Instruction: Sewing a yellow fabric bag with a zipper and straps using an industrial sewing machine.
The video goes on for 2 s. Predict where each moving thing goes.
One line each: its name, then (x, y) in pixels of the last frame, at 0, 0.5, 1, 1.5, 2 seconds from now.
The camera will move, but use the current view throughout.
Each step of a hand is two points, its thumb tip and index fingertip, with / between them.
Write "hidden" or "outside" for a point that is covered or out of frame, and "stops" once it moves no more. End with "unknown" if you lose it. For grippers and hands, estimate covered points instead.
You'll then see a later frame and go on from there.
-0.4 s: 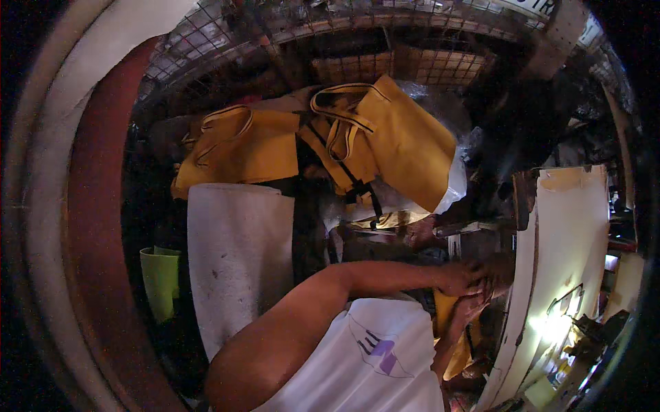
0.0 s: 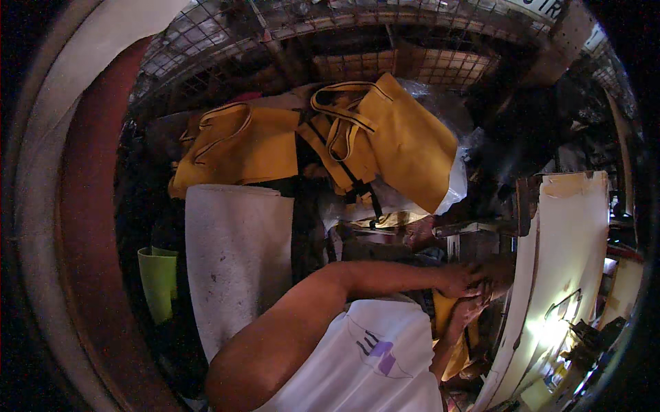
yellow fabric bag with striped straps: (243, 145) (243, 145) (240, 149) (259, 141) (267, 134)
left hand: (477, 297)/(487, 275) (281, 110)/(283, 102) (177, 147)/(179, 144) (241, 149)/(244, 147) (307, 156)/(306, 154)
right hand: (476, 289)/(484, 281) (474, 280)/(481, 274) stops

